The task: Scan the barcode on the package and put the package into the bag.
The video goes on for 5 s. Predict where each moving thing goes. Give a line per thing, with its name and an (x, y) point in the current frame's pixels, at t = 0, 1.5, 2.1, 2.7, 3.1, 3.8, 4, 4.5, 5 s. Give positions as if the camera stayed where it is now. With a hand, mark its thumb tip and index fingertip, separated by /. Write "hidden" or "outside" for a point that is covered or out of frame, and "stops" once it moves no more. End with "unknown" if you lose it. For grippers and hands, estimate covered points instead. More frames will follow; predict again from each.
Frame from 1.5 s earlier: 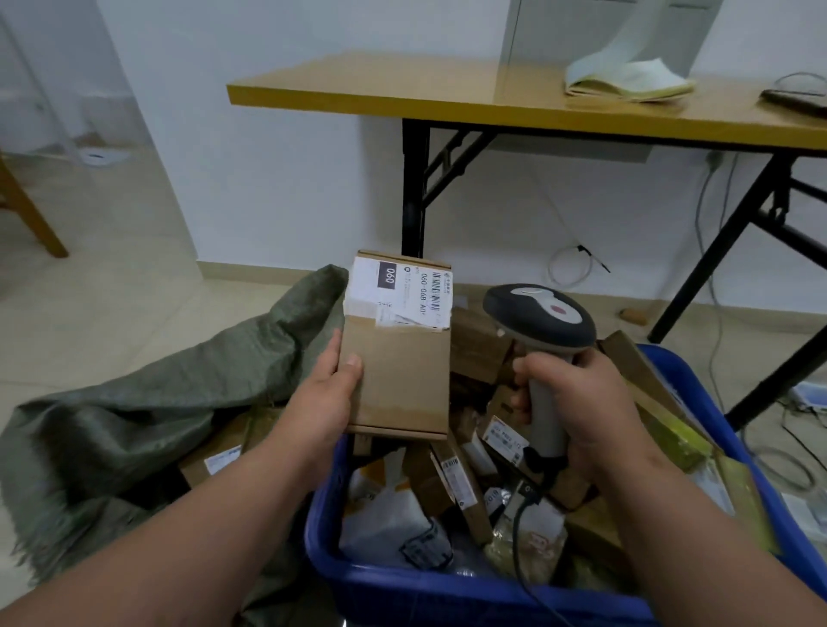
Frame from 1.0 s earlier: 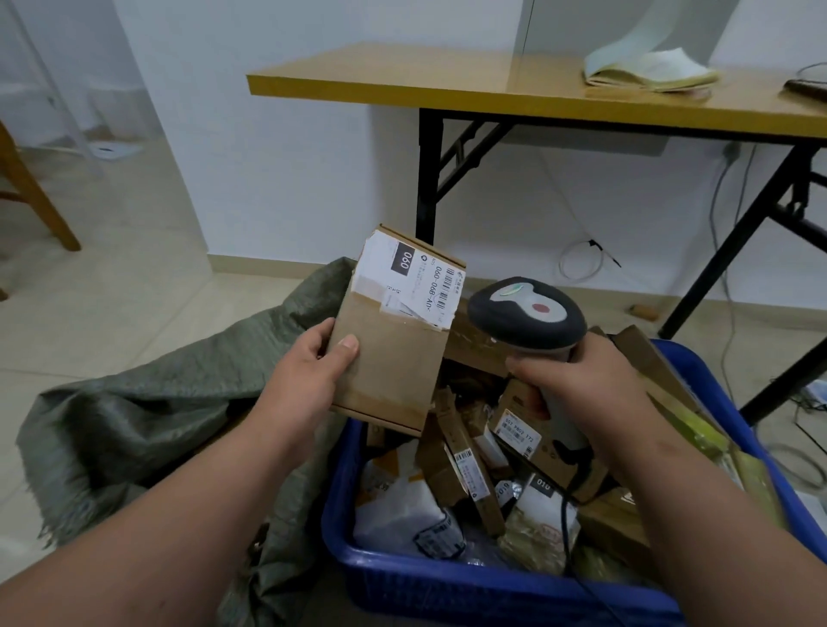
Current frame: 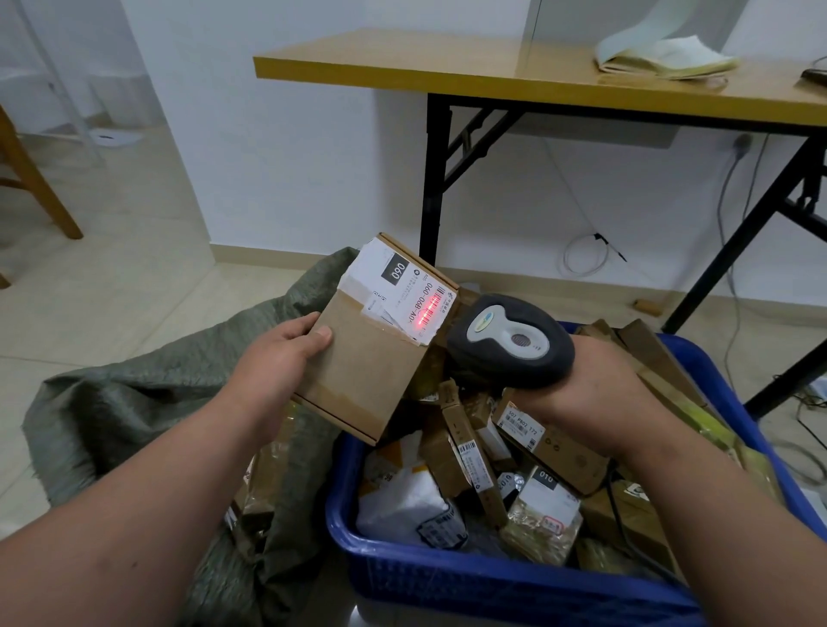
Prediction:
handheld barcode scanner: (512, 346) (383, 356) (465, 337) (543, 377) (549, 377) (549, 355) (528, 338) (499, 321) (463, 346)
flat cardboard box with 060 label: (376, 336) (262, 397) (302, 425) stops
flat cardboard mobile case box: (472, 455) (472, 455) (472, 455) (472, 455) (481, 446) (427, 373) (408, 366) (369, 365) (365, 347)
left hand: (326, 327)/(332, 313) (232, 411)/(241, 381) (280, 354)/(278, 344) (466, 387)/(438, 377) (460, 399)/(449, 380) (357, 356)/(371, 348) (350, 359)/(357, 367) (296, 344)/(296, 352) (298, 336)/(301, 339)
right hand: (508, 386)/(524, 384) (388, 392)/(390, 384) (460, 374)/(469, 370) (531, 406)/(540, 405) (539, 403)/(550, 399) (524, 375)/(534, 369) (500, 362)/(512, 351) (474, 346)/(481, 333) (439, 381)/(441, 381)

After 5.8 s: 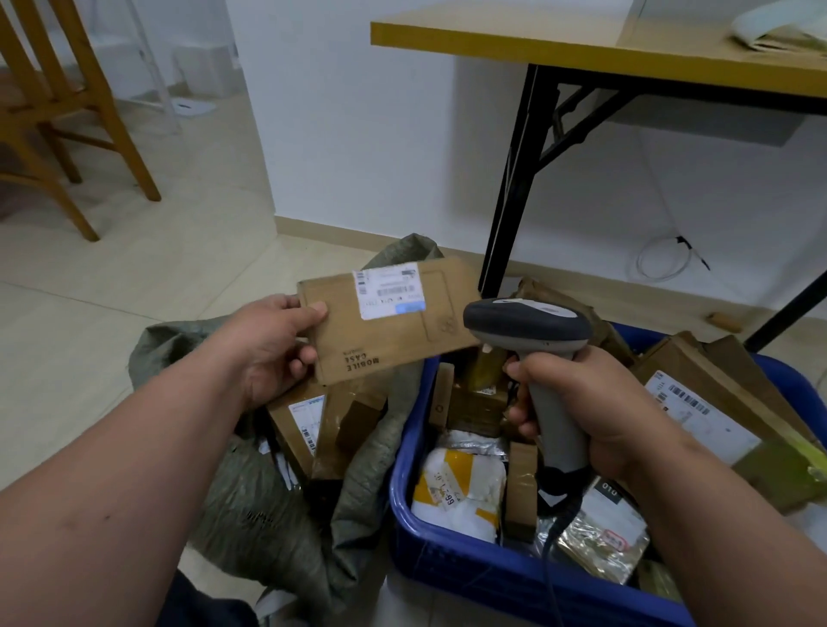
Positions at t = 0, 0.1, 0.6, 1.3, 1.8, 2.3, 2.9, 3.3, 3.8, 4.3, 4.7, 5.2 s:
handheld barcode scanner: (532, 341) (520, 341) (456, 347) (558, 348) (680, 379) (678, 361) (677, 332) (679, 330) (647, 308) (644, 294) (630, 302) (598, 306)
flat cardboard mobile case box: (390, 319) (348, 308) (302, 364) (315, 388) stops
chunky cardboard box with red-circled label: (569, 304) (569, 304) (569, 304) (569, 304) (569, 304) (575, 324) (568, 332) (573, 326) (543, 310) (523, 289) (468, 295) (454, 298)
left hand: (322, 308)/(322, 313) (282, 301)/(286, 306) (265, 359)/(264, 341) (376, 349)/(372, 333) (526, 355)/(519, 342) (566, 291)/(510, 285) (568, 309)/(506, 290) (538, 378)/(539, 270) (553, 388)/(555, 322) (515, 323)/(481, 297) (474, 347)/(436, 296) (454, 348)/(413, 291)
right hand: (504, 369)/(503, 367) (494, 368)/(497, 366) (439, 376)/(444, 371) (537, 375)/(543, 375) (659, 398)/(662, 403) (654, 379)/(662, 382) (649, 346)/(654, 346) (640, 324)/(633, 333) (611, 302)/(608, 302) (600, 308)/(582, 296) (578, 334)/(585, 337) (556, 343)/(564, 356)

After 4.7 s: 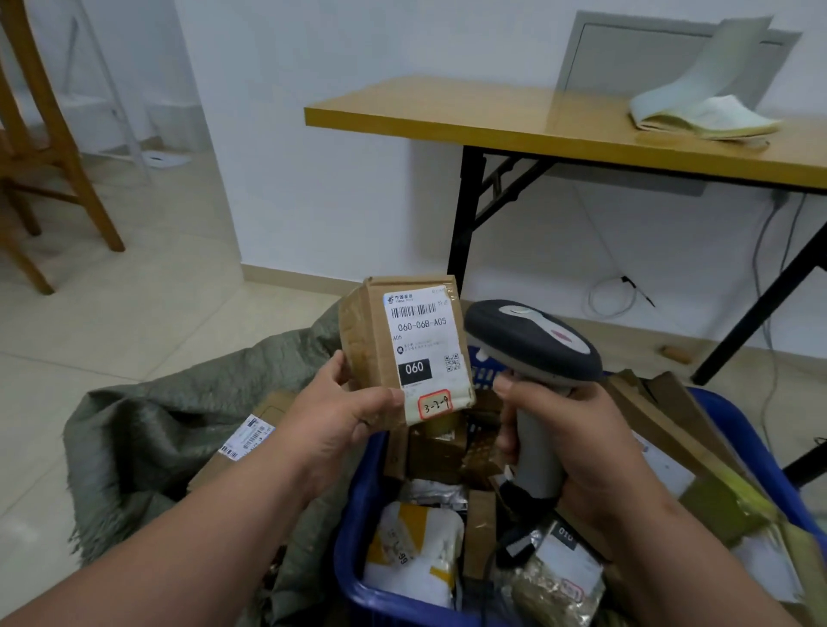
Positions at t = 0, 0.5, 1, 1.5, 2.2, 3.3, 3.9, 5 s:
handheld barcode scanner: (534, 358) (507, 363) (482, 359) (401, 380) (382, 381) (549, 415) (528, 401) (508, 384)
chunky cardboard box with red-circled label: (404, 349) (393, 351) (349, 345) (214, 422) (285, 423) (305, 415) stops
small box with yellow tape: (439, 392) (439, 392) (439, 392) (439, 392) (439, 392) (439, 392) (447, 383) (406, 414)
left hand: (405, 402)/(375, 350) (388, 403)/(353, 346) (343, 390)/(324, 356) (217, 413)/(173, 408) (259, 428)/(265, 410) (450, 424)/(436, 397) (457, 416)/(468, 367) (372, 385)/(370, 388)
right hand: (490, 390)/(497, 393) (471, 400)/(481, 411) (449, 388)/(456, 395) (378, 409)/(390, 398) (359, 409)/(373, 404) (532, 433)/(542, 431) (511, 413)/(521, 411) (481, 415)/(490, 407)

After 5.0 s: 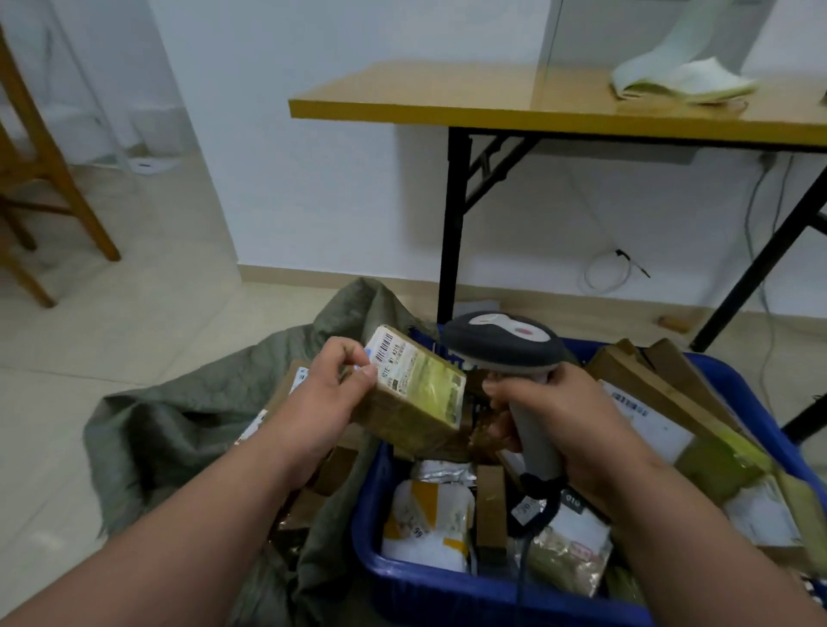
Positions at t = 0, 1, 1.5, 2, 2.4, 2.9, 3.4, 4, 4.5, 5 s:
handheld barcode scanner: (505, 354) (456, 362) (446, 357) (396, 369) (356, 379) (245, 407) (203, 404) (235, 381) (347, 362) (348, 380)
small box with yellow tape: (410, 390) (370, 380) (336, 375) (179, 387) (143, 433) (69, 452) (28, 423) (28, 423) hidden hidden
green woven sack: (239, 440) (239, 440) (239, 440) (239, 440) (239, 440) (239, 440) (230, 466) (198, 463) (221, 458) (220, 464)
left hand: (376, 365)/(374, 368) (349, 355)/(364, 346) (318, 352)/(331, 343) (173, 353)/(163, 363) (170, 420)/(141, 400) (168, 421)/(159, 441) (108, 450)/(121, 434) (72, 402)/(50, 354) (84, 420)/(75, 395) (84, 379)/(13, 349)
right hand: (482, 385)/(490, 378) (445, 411)/(457, 421) (435, 403)/(446, 409) (388, 409)/(393, 403) (348, 418)/(352, 407) (238, 443)/(247, 434) (195, 434)/(207, 422) (224, 416)/(227, 402) (327, 383)/(343, 383) (329, 401)/(345, 401)

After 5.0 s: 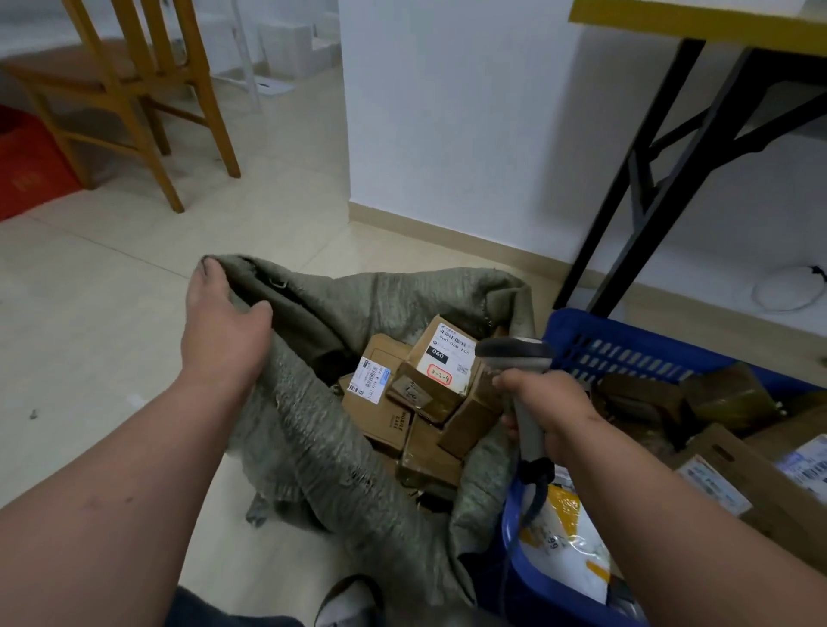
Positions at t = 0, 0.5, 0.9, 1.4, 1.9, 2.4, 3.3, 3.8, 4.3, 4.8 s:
handheld barcode scanner: (517, 362) (604, 379) (660, 369) (783, 424) (699, 410) (693, 400) (804, 395) (734, 393) (713, 392) (681, 378)
slim cardboard box with white label: (547, 418) (547, 418) (547, 418) (547, 418) (557, 419) (566, 419) (586, 354) (551, 337) (534, 335) (390, 295)
green woven sack: (375, 420) (392, 435) (472, 469) stops
left hand: (257, 300)/(199, 256) (303, 359)/(279, 312) (466, 375)/(459, 350) (597, 393)/(587, 367) (585, 448)/(591, 395) (569, 445)/(577, 396) (534, 313)/(556, 369) (489, 303)/(519, 366) (469, 303)/(497, 365) (371, 275)/(377, 320)
right hand: (494, 381)/(506, 384) (568, 388)/(576, 407) (625, 382)/(632, 390) (749, 436)/(756, 439) (676, 420)/(674, 424) (671, 409)/(667, 414) (756, 418)/(756, 408) (700, 441)/(699, 427) (690, 450)/(689, 449) (651, 424)/(654, 421)

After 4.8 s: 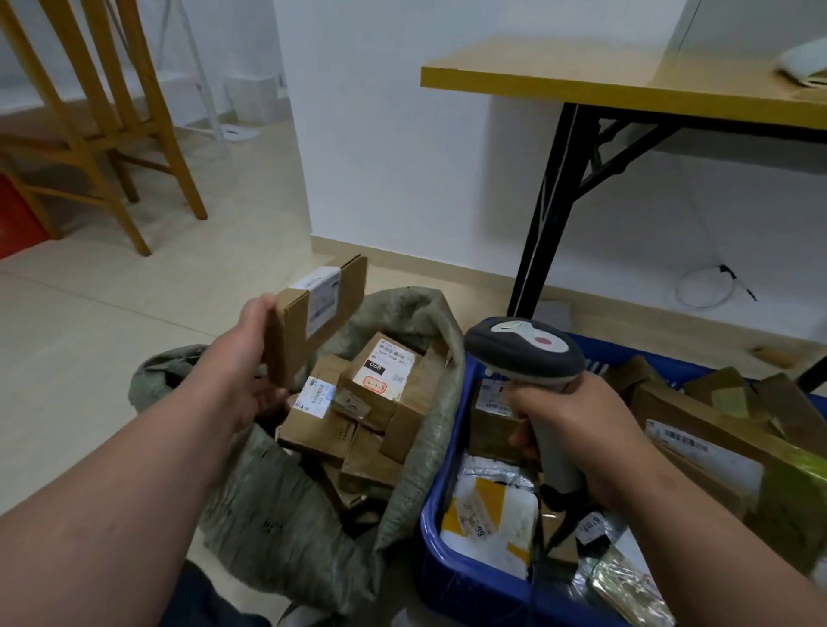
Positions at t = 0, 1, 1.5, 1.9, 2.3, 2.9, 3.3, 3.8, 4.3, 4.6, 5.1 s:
handheld barcode scanner: (525, 359) (521, 372) (670, 405) (753, 428) (705, 467) (682, 443) (714, 409) (706, 372) (639, 348) (642, 349) (620, 358)
slim cardboard box with white label: (317, 314) (304, 387) stops
flat cardboard box printed Hello: (704, 481) (704, 481) (704, 481) (704, 481) (654, 475) (608, 464) (575, 378) (523, 368) (510, 364) (503, 359) (478, 331)
left hand: (276, 294)/(294, 335) (330, 374)/(326, 363) (484, 369)/(482, 357) (604, 434)/(599, 423) (644, 493)/(646, 501) (599, 480)/(599, 476) (551, 391)/(558, 381) (477, 362)/(490, 358) (466, 317)/(490, 355) (456, 341)/(455, 346) (435, 332)/(432, 333)
right hand: (505, 399)/(508, 397) (503, 406)/(509, 399) (640, 426)/(651, 423) (721, 443)/(749, 454) (696, 494)/(718, 500) (669, 471)/(666, 469) (687, 430)/(681, 439) (662, 388)/(664, 378) (603, 369)/(601, 355) (605, 366)/(602, 359) (587, 385)/(583, 394)

